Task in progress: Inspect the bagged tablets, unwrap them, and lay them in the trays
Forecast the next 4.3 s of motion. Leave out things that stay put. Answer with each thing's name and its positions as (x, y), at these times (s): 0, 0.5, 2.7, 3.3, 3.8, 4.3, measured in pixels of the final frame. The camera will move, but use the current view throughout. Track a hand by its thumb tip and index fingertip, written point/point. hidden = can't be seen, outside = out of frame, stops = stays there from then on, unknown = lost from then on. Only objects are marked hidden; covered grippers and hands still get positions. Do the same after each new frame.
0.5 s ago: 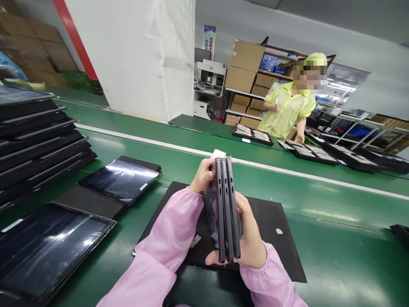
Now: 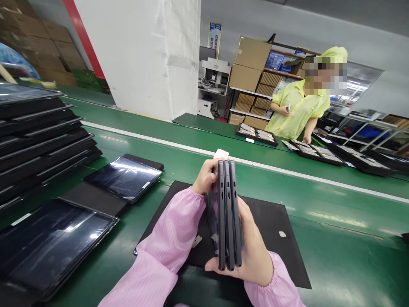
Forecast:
stack of three bagged tablets: (226, 215) (234, 202) (231, 192) (228, 198) (226, 211) (241, 205)
right hand: (201, 268)/(231, 195) (234, 254)/(238, 193) (224, 232)/(238, 190) (220, 243)/(233, 197) (205, 257)/(230, 210) (223, 253)/(243, 207)

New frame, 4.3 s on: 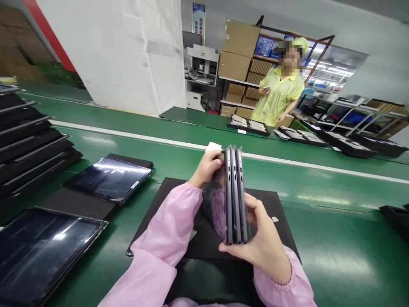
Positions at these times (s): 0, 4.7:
stack of three bagged tablets: (231, 197) (225, 190)
right hand: (214, 245)/(233, 198) (227, 211)/(234, 185)

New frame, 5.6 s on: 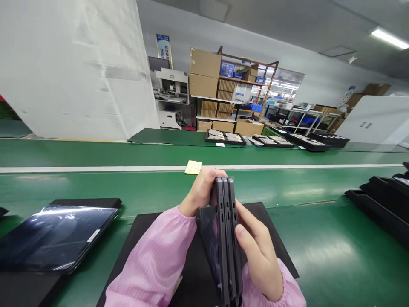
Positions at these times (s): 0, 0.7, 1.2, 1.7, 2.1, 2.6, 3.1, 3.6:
stack of three bagged tablets: (224, 241) (227, 237) (232, 243) (242, 244) (241, 242) (242, 243) stops
left hand: (218, 164)/(224, 189) (223, 165)/(227, 188) (232, 174)/(230, 197) (245, 178)/(238, 199) (247, 172)/(238, 196) (247, 175)/(239, 197) stops
right hand: (233, 219)/(225, 192) (240, 220)/(236, 187) (245, 226)/(235, 202) (259, 212)/(237, 211) (260, 212)/(239, 202) (258, 217)/(242, 202) (252, 222)/(242, 205) (255, 224)/(242, 207)

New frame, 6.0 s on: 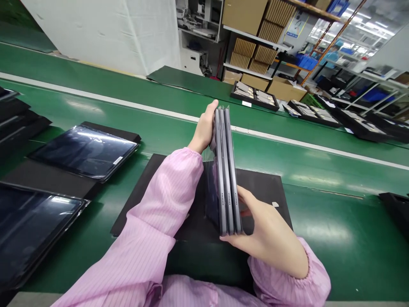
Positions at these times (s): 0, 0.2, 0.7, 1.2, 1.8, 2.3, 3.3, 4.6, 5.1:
stack of three bagged tablets: (224, 172) (225, 172) (227, 181) (228, 191) (229, 183) (229, 182) (233, 213) (233, 204) (238, 203)
left hand: (210, 94)/(219, 114) (213, 94)/(221, 113) (217, 92)/(227, 111) (230, 87)/(235, 119) (227, 90)/(225, 125) unknown
right hand: (225, 233)/(224, 186) (226, 232)/(224, 186) (227, 254)/(227, 192) (219, 275)/(226, 184) (238, 234)/(232, 176) (238, 235)/(231, 177) (220, 225)/(233, 167) (223, 226)/(242, 184) (219, 225)/(240, 176)

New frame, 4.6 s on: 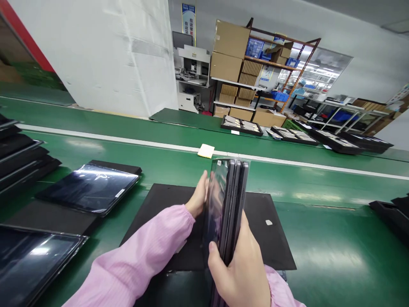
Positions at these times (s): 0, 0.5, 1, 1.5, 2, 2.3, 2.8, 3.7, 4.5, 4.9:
stack of three bagged tablets: (226, 222) (226, 216) (235, 201) (240, 202) (240, 202) (242, 205) (239, 196) (241, 187) (236, 184) (238, 185)
left hand: (211, 165)/(221, 178) (221, 139)/(220, 170) (223, 147)/(231, 165) (228, 154)/(227, 169) (226, 153)/(226, 169) (228, 154)/(229, 170) (225, 152)/(228, 164) (227, 149)/(222, 164) (221, 147)/(227, 159) (221, 147)/(228, 159)
right hand: (217, 242)/(229, 200) (213, 239)/(224, 193) (221, 228)/(226, 193) (222, 235)/(233, 187) (215, 241)/(228, 194) (225, 275)/(238, 181) (221, 237)/(240, 177) (255, 221)/(247, 177) (255, 217)/(245, 177) (256, 221)/(242, 177)

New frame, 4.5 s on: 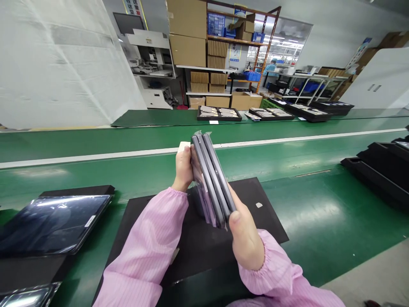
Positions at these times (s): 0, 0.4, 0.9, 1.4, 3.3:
stack of three bagged tablets: (212, 181) (213, 182) (217, 185) stops
left hand: (187, 144)/(202, 154) (187, 144)/(202, 155) (190, 146)/(201, 160) (193, 148)/(196, 165) (193, 147)/(196, 162)
right hand: (230, 216)/(218, 172) (231, 220)/(215, 173) (230, 227)/(217, 177) (236, 230)/(222, 181) (236, 214)/(223, 179)

